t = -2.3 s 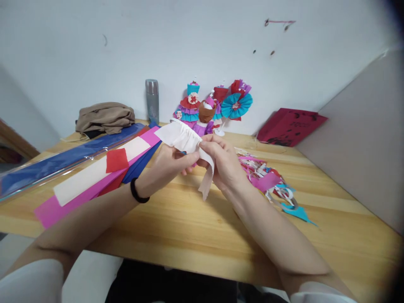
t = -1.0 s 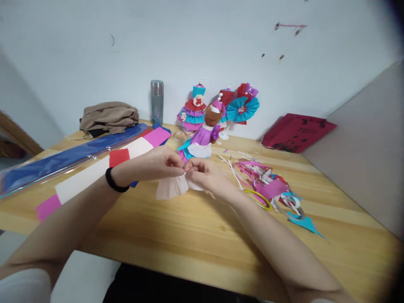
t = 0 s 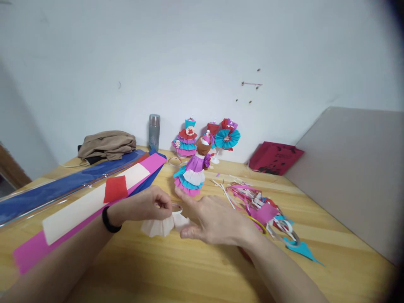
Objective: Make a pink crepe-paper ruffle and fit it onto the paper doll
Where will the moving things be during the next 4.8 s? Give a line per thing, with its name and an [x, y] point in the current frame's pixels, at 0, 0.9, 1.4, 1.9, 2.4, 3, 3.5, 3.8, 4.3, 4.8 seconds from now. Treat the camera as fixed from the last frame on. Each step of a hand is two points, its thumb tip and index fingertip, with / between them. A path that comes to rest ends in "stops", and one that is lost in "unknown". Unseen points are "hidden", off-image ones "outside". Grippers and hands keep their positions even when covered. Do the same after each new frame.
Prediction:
pale pink crepe-paper ruffle: [165, 224] [170, 231] [172, 231] [175, 214] [181, 200] [182, 196] [183, 197] [184, 198] [186, 197] [197, 173]
left hand: [168, 213]/[160, 219] [176, 220]/[167, 227] [179, 221]/[167, 228] [181, 205]/[174, 212] [185, 191]/[179, 196] [186, 189]/[182, 193] [186, 190]/[183, 195] [187, 191]/[184, 197] [189, 188]/[188, 190] [194, 184]/[189, 189]
right hand: [181, 229]/[177, 200] [204, 129]/[208, 132] [203, 128]/[204, 130] [197, 131]/[200, 130] [199, 191]/[204, 206] [194, 195]/[199, 196] [193, 195]/[197, 199] [194, 192]/[199, 196] [192, 193]/[196, 192] [207, 179]/[210, 180]

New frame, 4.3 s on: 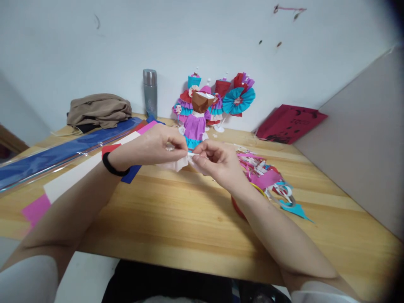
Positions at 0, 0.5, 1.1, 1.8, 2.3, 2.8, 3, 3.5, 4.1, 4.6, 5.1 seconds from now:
pale pink crepe-paper ruffle: [183, 162] [198, 136] [186, 147] [179, 152] [184, 152] [184, 151] [182, 149] [179, 151] [179, 152] [176, 153] [175, 154]
left hand: [187, 153]/[186, 156] [194, 149]/[187, 154] [194, 158]/[186, 162] [190, 164]/[187, 168] [182, 177]/[178, 179] [185, 156]/[183, 161] [179, 156]/[180, 154] [178, 152]/[182, 151] [166, 146]/[173, 146] [164, 140]/[168, 145] [165, 142]/[162, 146]
right hand: [191, 158]/[195, 158] [209, 142]/[212, 144] [197, 150]/[200, 152] [190, 157]/[191, 157] [194, 154]/[195, 155] [194, 153]/[196, 155] [193, 154]/[195, 155] [190, 156]/[191, 157] stops

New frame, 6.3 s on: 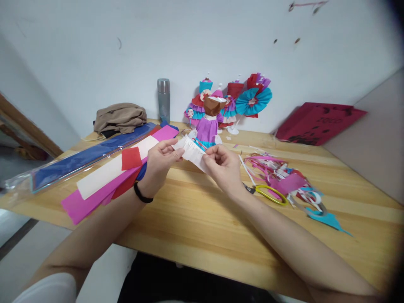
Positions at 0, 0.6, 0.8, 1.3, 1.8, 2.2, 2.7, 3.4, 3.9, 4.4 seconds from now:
pale pink crepe-paper ruffle: [193, 152] [191, 155] [192, 153] [191, 153] [189, 168] [184, 177] [188, 176] [187, 177] [188, 177] [189, 182]
left hand: [186, 150]/[179, 142] [183, 152]/[176, 151] [179, 146]/[176, 148] [171, 139]/[171, 149] [189, 155]/[189, 166] [189, 169]/[179, 176] [188, 169]/[184, 175] [186, 166]/[181, 174] [189, 168]/[182, 175] [189, 171]/[184, 179]
right hand: [203, 157]/[205, 158] [203, 158]/[203, 159] [204, 157]/[204, 159] [203, 158]/[203, 159] [199, 165]/[200, 167] [195, 170]/[191, 166] [199, 168]/[206, 171] [197, 170]/[200, 174] [196, 170]/[204, 169] [196, 175]/[201, 172]

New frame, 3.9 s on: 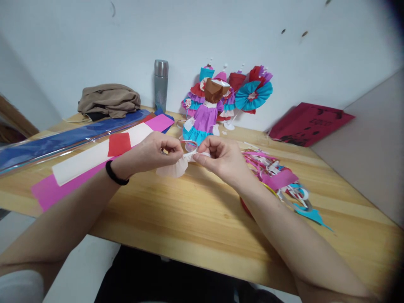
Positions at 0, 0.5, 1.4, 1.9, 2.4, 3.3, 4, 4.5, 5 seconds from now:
pale pink crepe-paper ruffle: [181, 165] [182, 170] [178, 167] [178, 166] [177, 166] [177, 165] [185, 159] [189, 143] [191, 143]
left hand: [183, 154]/[174, 162] [183, 158]/[176, 166] [181, 158]/[173, 166] [180, 156]/[170, 164] [179, 157]/[169, 164] [181, 156]/[175, 164] [188, 153]/[190, 144] [146, 113]/[159, 131] [196, 153]/[191, 156]
right hand: [191, 157]/[199, 157] [190, 162]/[196, 160] [187, 169]/[186, 154] [188, 161]/[198, 167] [190, 163]/[193, 165] [187, 160]/[195, 160] [188, 160]/[194, 158] [198, 148]/[201, 147] unknown

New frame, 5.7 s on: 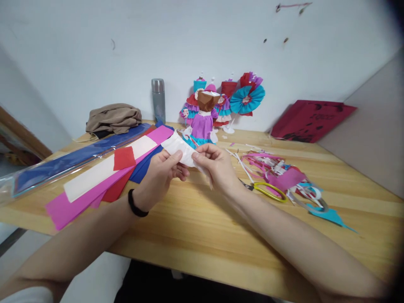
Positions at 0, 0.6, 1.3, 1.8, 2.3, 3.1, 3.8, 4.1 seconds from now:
pale pink crepe-paper ruffle: [184, 151] [184, 166] [180, 179] [182, 177] [181, 177] [182, 177] [186, 171] [190, 155]
left hand: [188, 151]/[188, 160] [182, 154]/[180, 160] [188, 172]/[170, 178] [183, 170]/[167, 172] [183, 167]/[168, 170] [182, 167]/[166, 171] [185, 163]/[185, 168] [181, 160]/[181, 153]
right hand: [190, 155]/[196, 155] [190, 163]/[192, 163] [187, 171]/[187, 163] [194, 168]/[199, 170] [193, 170]/[194, 175] [191, 170]/[195, 173] [191, 169]/[194, 169] [198, 155]/[202, 154]

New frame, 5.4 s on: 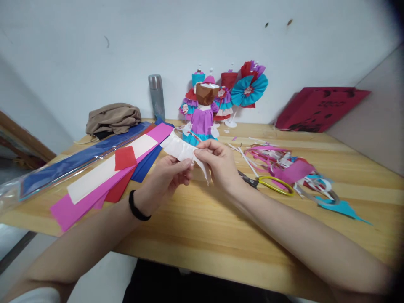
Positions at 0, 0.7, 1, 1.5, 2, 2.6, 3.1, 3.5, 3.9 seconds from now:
pale pink crepe-paper ruffle: [184, 151] [179, 171] [180, 180] [178, 183] [181, 178] [178, 178] [178, 178] [178, 181] [176, 183]
left hand: [199, 160]/[194, 166] [182, 156]/[175, 164] [186, 170]/[170, 178] [187, 174]/[173, 182] [184, 170]/[170, 178] [182, 170]/[167, 177] [184, 169]/[171, 179] [184, 171]/[170, 180] [182, 174]/[170, 181]
right hand: [193, 151]/[198, 151] [189, 166]/[191, 164] [188, 172]/[186, 170] [191, 185]/[181, 153] unknown

